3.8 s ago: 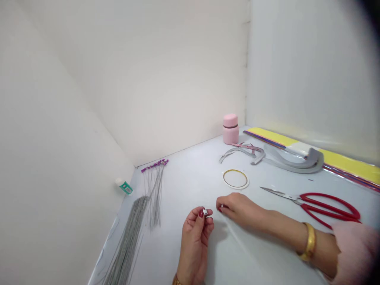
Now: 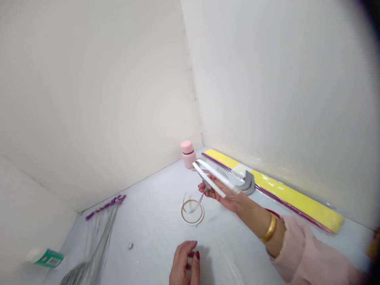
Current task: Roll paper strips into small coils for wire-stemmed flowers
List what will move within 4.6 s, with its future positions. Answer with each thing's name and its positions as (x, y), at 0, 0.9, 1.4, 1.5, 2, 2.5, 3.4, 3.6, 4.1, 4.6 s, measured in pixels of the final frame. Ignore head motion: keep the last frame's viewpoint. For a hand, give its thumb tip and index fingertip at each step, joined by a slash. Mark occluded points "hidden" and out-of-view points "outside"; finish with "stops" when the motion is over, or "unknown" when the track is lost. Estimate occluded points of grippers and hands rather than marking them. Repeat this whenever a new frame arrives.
pink patterned paper strip: (199, 201) (200, 257) (191, 255) (187, 250) (185, 242) (187, 247) (175, 281) (170, 280) (190, 262) (186, 252)
small bunch of gray and pink paper strips: (213, 178) (204, 173) (206, 177) stops
left hand: (194, 252)/(195, 245) (185, 273)/(192, 264) (183, 258)/(187, 264) (176, 261)/(182, 261) (176, 265)/(177, 256) (173, 266)/(180, 264) outside outside (183, 278)/(189, 265) (174, 271)/(178, 261)
right hand: (205, 178)/(203, 180) (198, 178)/(202, 182) (196, 248)/(199, 258) (199, 239)/(202, 250) (197, 239)/(197, 247) (195, 242)/(202, 246) (198, 273)/(183, 242) (195, 260)/(188, 266) (196, 255)/(189, 255) (199, 245)/(201, 253)

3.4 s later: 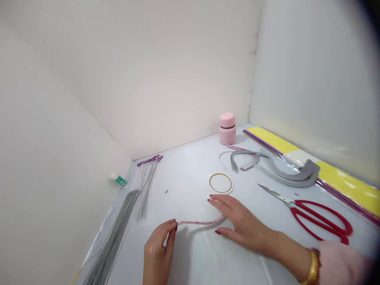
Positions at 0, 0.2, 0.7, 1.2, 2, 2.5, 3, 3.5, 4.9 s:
pink patterned paper strip: (199, 223) (195, 221) (214, 217) (211, 210) (222, 211) (223, 217) (220, 223) (207, 225) (201, 211)
left hand: (172, 231)/(176, 226) (169, 230)/(172, 224) (206, 224)/(212, 219) (199, 217)/(203, 213) (223, 213)/(226, 218) (221, 211)/(222, 218) (201, 206)/(202, 211) (192, 205)/(195, 211) (201, 210)/(201, 213)
right hand: (219, 227)/(209, 202) (218, 218)/(210, 219) (220, 215)/(212, 213) (224, 209)/(224, 216) (223, 203)/(224, 207) (222, 204)/(221, 210) (215, 216)/(211, 215) (210, 212)/(199, 210) (202, 214)/(208, 223)

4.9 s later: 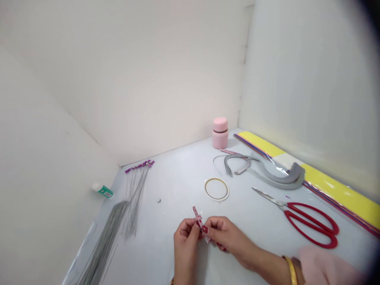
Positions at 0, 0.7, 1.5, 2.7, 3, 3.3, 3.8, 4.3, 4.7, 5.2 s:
pink patterned paper strip: (201, 222) (214, 229) (215, 214) (211, 207) (207, 207) (207, 208) (207, 208) (208, 208) (206, 203) (204, 209)
left hand: (200, 221)/(200, 225) (211, 228)/(214, 235) (216, 232)/(221, 244) (216, 234)/(219, 238) (215, 231)/(219, 236) (213, 237)/(217, 235) (214, 235)/(215, 233) (213, 235)/(215, 233) (215, 232)/(216, 235) (215, 232)/(214, 233)
right hand: (202, 227)/(209, 236) (210, 216)/(213, 224) (215, 205)/(214, 215) (212, 217)/(221, 230) (210, 217)/(217, 229) stops

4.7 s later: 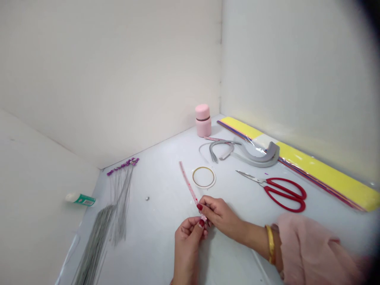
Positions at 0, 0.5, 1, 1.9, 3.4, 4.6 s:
pink patterned paper strip: (193, 194) (192, 199) (192, 197) (191, 198) (177, 207) (180, 202)
left hand: (204, 221)/(205, 222) (204, 220)/(203, 221) (202, 222)/(207, 229) (200, 217)/(202, 221) (191, 216)/(193, 221) (190, 222)/(192, 209)
right hand: (199, 206)/(205, 216) (199, 206)/(204, 216) (198, 205)/(205, 215) (197, 209)/(201, 215) (196, 223)/(200, 224) (197, 217)/(199, 220)

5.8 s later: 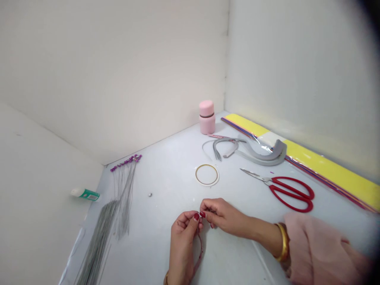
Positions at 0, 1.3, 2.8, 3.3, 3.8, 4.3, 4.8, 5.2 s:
pink patterned paper strip: (201, 237) (201, 238) (200, 215) (199, 215) (199, 213) (200, 216) stops
left hand: (198, 215)/(199, 216) (199, 216)/(202, 214) (198, 216)/(195, 208) (201, 217)/(196, 209) (200, 216)/(196, 207) (201, 218)/(202, 214) (198, 215)/(200, 219) (198, 215)/(198, 217)
right hand: (204, 214)/(205, 220) (202, 214)/(206, 219) (201, 210)/(205, 217) (200, 211)/(206, 219) (200, 208)/(205, 216) (200, 211)/(206, 219) (202, 213)/(204, 220) (203, 215)/(203, 221)

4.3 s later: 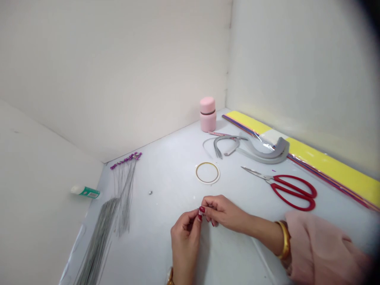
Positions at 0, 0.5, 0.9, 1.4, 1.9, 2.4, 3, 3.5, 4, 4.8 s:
left hand: (202, 217)/(202, 212) (198, 213)/(201, 217) (198, 213)/(199, 215) (197, 213)/(199, 219) (200, 213)/(202, 214) (199, 213)/(200, 218) (198, 213)/(202, 214) (198, 212)/(200, 215) (201, 215)/(202, 221) (196, 213)/(200, 222)

